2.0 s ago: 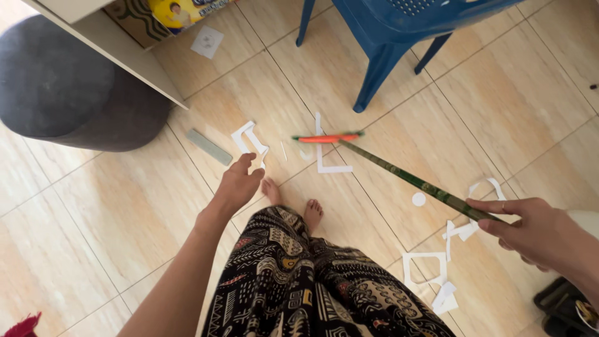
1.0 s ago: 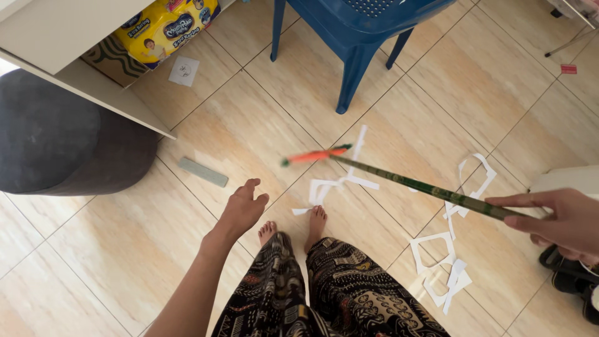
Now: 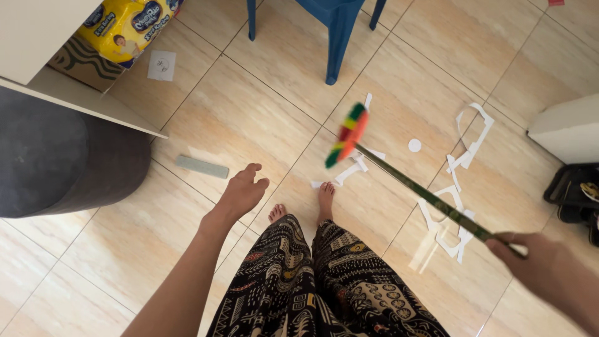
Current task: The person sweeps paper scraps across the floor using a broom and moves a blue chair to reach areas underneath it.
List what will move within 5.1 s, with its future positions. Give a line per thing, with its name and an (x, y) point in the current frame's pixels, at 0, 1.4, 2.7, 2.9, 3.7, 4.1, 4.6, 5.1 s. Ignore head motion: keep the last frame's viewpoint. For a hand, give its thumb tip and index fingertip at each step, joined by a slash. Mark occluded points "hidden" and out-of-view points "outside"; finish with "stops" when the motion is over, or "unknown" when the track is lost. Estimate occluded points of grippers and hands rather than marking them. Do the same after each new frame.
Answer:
broom with green handle and multicolored bristles: (402, 178) (382, 153) (572, 137) (529, 142) (498, 276) (502, 276) (416, 281) outside
L-shaped white paper strip: (367, 150) (367, 150) (367, 150) (367, 150) (367, 150) (367, 150) (398, 169) hidden
square white paper frame: (440, 207) (440, 207) (440, 207) (440, 207) (440, 207) (440, 207) (405, 203) hidden
looped white paper strip: (475, 129) (475, 129) (475, 129) (480, 129) (395, 180) (395, 180) (395, 180) hidden
left hand: (265, 180)/(258, 165) (294, 187)/(292, 171) (429, 108)/(428, 104) (453, 80)/(453, 76) (470, 107)/(470, 107) (455, 124)/(458, 123) (452, 175)/(456, 173) (465, 230)/(466, 225)
right hand: (491, 247)/(496, 246) (418, 208)/(416, 194) (567, 206)/(570, 190) (523, 192)/(522, 192) outside (473, 299)/(475, 300) outside outside

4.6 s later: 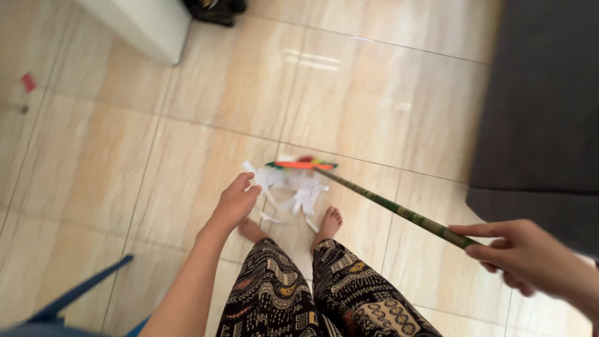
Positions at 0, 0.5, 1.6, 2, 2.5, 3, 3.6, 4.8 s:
broom with green handle and multicolored bristles: (374, 198) (450, 114) (457, 20) outside outside outside outside outside
square white paper frame: (295, 183) hidden (337, 89) hidden hidden hidden hidden hidden
left hand: (258, 188)/(252, 175) (306, 162)/(299, 150) (360, 5)/(349, 4) outside outside outside outside outside
right hand: (470, 255)/(454, 233) (529, 200)/(529, 182) (536, 50)/(516, 48) outside outside outside outside outside

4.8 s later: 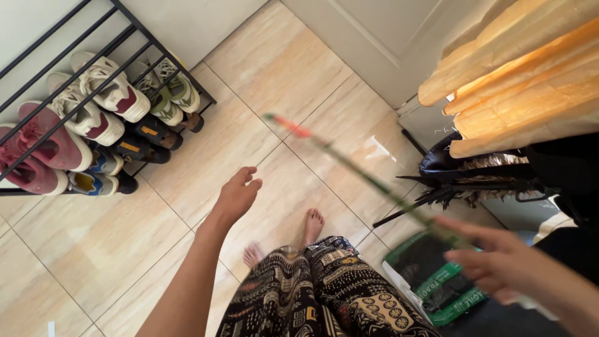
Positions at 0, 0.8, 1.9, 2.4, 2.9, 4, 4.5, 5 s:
broom with green handle and multicolored bristles: (356, 169) (322, 275) (400, 237) (400, 268) (414, 253) (378, 309) outside outside
left hand: (258, 180)/(254, 169) (246, 246)/(243, 228) (280, 264)/(276, 244) (324, 245)/(321, 227) (318, 255)/(317, 235) outside/(230, 327) outside outside
right hand: (451, 253)/(436, 222) outside/(361, 307) (428, 303)/(423, 270) outside/(455, 314) (428, 322)/(425, 283) outside outside outside

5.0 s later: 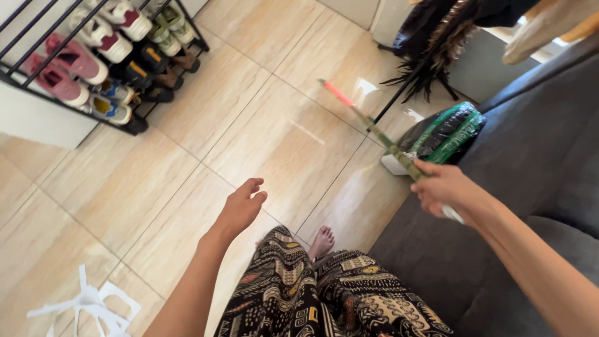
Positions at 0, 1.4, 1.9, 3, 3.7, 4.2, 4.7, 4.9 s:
broom with green handle and multicolored bristles: (374, 129) (311, 106) (207, 175) (175, 152) (140, 171) (91, 228) (230, 126) (231, 171)
left hand: (264, 192)/(260, 180) (202, 199)/(198, 190) (181, 182)/(178, 174) (158, 172)/(154, 172) (136, 240)/(133, 238) (108, 268)/(108, 261) (123, 260)/(126, 250) (131, 259)/(132, 251)
right hand: (415, 187)/(409, 164) (344, 127)/(342, 130) (261, 184)/(256, 178) (223, 146)/(216, 146) (186, 172)/(179, 167) (153, 211)/(158, 208) (264, 152)/(264, 146) (270, 192)/(272, 186)

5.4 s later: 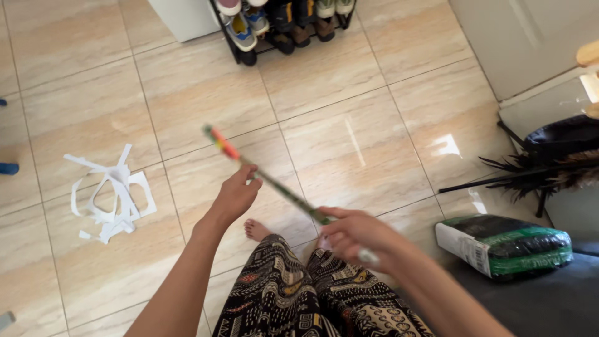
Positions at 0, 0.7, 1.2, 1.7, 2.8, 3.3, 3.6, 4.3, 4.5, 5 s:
broom with green handle and multicolored bristles: (270, 181) (440, 184) (370, 196) (482, 121) (285, 202) (281, 218) (353, 229) (188, 219) (223, 218) (277, 179)
left hand: (259, 180)/(255, 168) (296, 181)/(291, 168) (319, 164)/(315, 150) (374, 127)/(373, 119) (381, 168)/(386, 178) (346, 187)/(351, 199) (369, 194)/(374, 205) (362, 233)/(358, 245) (356, 232)/(351, 245) (318, 209)/(314, 221)
right hand: (326, 230)/(313, 214) (473, 234)/(463, 223) (437, 271)/(420, 246) (480, 181)/(461, 167) (192, 185)/(213, 202) (179, 183)/(204, 205) (289, 217)/(300, 225) (148, 156)/(149, 172) (169, 121)/(168, 141) (229, 95)/(231, 116)

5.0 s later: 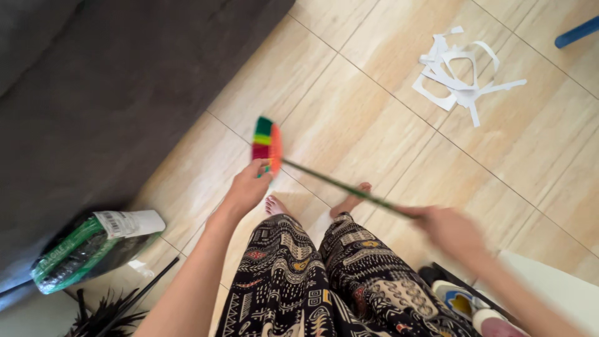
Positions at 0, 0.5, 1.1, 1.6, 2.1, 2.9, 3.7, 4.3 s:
broom with green handle and multicolored bristles: (323, 177) (472, 92) (352, 158) (444, 31) (347, 81) outside (572, 237) (579, 76)
left hand: (270, 174)/(268, 162) (329, 152)/(323, 140) (343, 146)/(333, 136) (350, 144)/(340, 135) (323, 108)/(315, 99) outside (438, 22)/(437, 23) (468, 32)/(464, 32)
right hand: (417, 226)/(401, 208) (591, 137)/(562, 121) (419, 160)/(402, 157) (537, 56)/(512, 50) (432, 106)/(414, 94) outside (566, 260)/(561, 267) outside/(597, 120)

